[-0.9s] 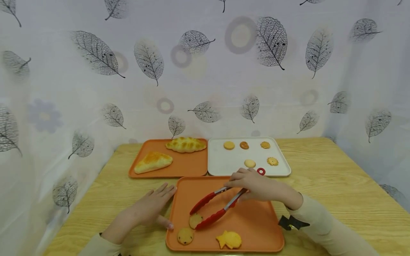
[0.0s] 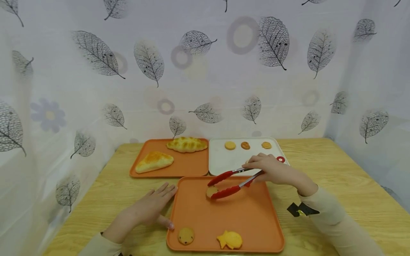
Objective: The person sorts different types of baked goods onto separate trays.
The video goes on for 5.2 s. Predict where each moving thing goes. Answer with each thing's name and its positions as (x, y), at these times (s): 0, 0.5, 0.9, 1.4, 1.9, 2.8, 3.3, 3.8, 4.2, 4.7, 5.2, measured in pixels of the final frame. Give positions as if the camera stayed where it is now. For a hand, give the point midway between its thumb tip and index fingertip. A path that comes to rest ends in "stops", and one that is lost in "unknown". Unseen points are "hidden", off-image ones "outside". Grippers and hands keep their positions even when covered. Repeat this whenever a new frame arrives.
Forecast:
red-tipped metal tongs: (240, 177) (251, 166) (259, 160) (261, 158) (260, 159) (255, 161) (243, 171) (230, 189) (221, 201) (216, 209) (216, 210)
chocolate chip cookie: (212, 192) (221, 175) (229, 167) (233, 164) stops
right hand: (248, 176) (258, 165) (264, 160) (267, 158) (265, 159) (261, 161) (250, 170) (236, 186) (229, 197) (224, 205) (223, 205)

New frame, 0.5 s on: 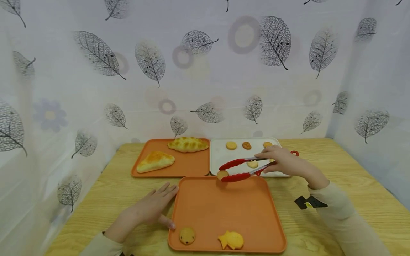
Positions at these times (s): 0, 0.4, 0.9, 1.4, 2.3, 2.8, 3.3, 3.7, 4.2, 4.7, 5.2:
red-tipped metal tongs: (252, 166) (260, 160) (262, 159) (261, 159) (256, 161) (245, 171) (232, 189) (223, 202) (217, 209) (217, 210) (224, 200)
chocolate chip cookie: (222, 175) (230, 167) (234, 164) stops
chocolate chip cookie: (187, 236) (187, 236) (187, 236) (187, 236) (187, 236) (187, 236) (187, 236) (187, 236) (187, 236) (187, 237) (194, 222)
right hand: (260, 165) (266, 160) (268, 158) (267, 159) (262, 161) (252, 170) (238, 187) (231, 197) (225, 205) (224, 205) (231, 196)

